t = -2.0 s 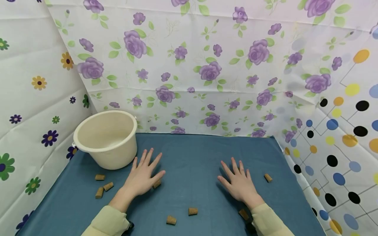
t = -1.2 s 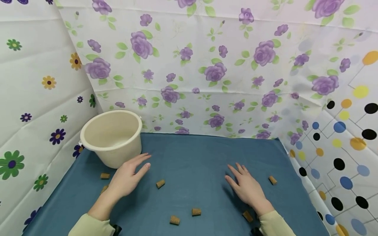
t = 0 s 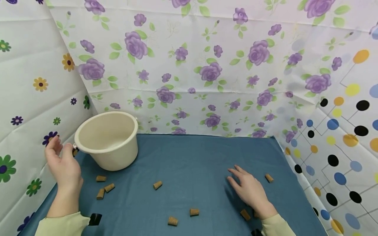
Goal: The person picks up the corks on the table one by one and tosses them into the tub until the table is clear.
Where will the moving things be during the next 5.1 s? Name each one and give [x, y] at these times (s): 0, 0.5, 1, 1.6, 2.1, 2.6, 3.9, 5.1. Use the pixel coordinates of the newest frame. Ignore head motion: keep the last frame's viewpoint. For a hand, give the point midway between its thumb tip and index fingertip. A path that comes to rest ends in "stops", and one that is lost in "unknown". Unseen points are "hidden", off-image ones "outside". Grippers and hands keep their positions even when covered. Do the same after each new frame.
cream plastic tub: [109, 140] [109, 140] [109, 141] [109, 140] [122, 141] [137, 142] [181, 154] [192, 161]
left hand: [64, 139] [70, 140] [79, 137] [80, 138] [92, 136] [108, 136] [156, 137] [166, 141]

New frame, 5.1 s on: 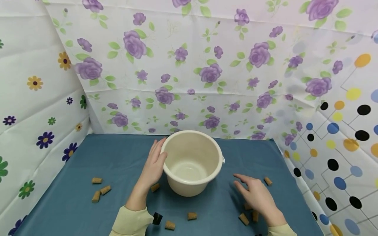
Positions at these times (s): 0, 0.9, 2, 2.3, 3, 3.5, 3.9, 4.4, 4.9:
right hand: [228, 177] [254, 175] [267, 181] [266, 180] [267, 180] [266, 181] [267, 179] [265, 176] [265, 176]

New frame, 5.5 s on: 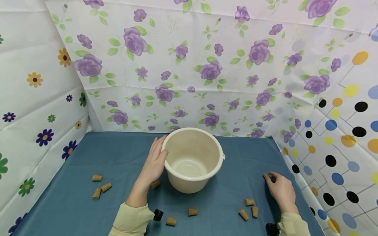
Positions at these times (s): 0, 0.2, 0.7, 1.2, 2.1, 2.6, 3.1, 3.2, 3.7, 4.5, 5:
brown cork: [266, 177] [266, 177] [267, 178] [267, 178] [269, 176] [267, 174] [266, 170] [265, 169] [259, 162] [241, 153] [230, 151]
right hand: [264, 173] [264, 174] [264, 177] [264, 177] [265, 175] [264, 174] [261, 169] [261, 168] [255, 162] [239, 153] [228, 152]

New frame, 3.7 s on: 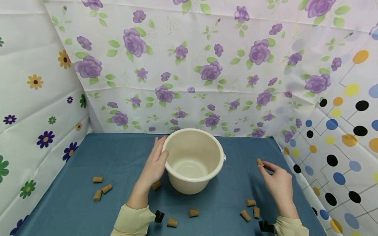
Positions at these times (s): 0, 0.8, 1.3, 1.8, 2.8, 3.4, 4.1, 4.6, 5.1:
brown cork: [260, 163] [242, 153] [231, 152] [220, 152] [207, 154] [205, 155] [205, 152] [184, 166] [184, 166]
right hand: [256, 162] [239, 153] [228, 153] [218, 153] [207, 154] [204, 156] [204, 153] [207, 152] [208, 152]

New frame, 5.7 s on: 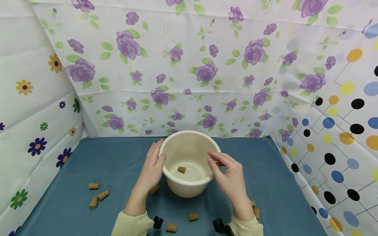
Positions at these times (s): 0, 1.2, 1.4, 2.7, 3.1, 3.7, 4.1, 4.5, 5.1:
right hand: [205, 155] [209, 157] [215, 158] [241, 178] [243, 183] [246, 189] [247, 192] [248, 199] [250, 209]

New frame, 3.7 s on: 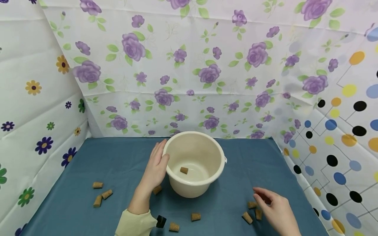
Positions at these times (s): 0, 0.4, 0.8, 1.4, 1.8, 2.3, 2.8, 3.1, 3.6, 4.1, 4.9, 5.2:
right hand: [248, 190] [249, 193] [250, 200] [253, 209] [252, 210] [252, 212] [253, 215] [254, 216] stops

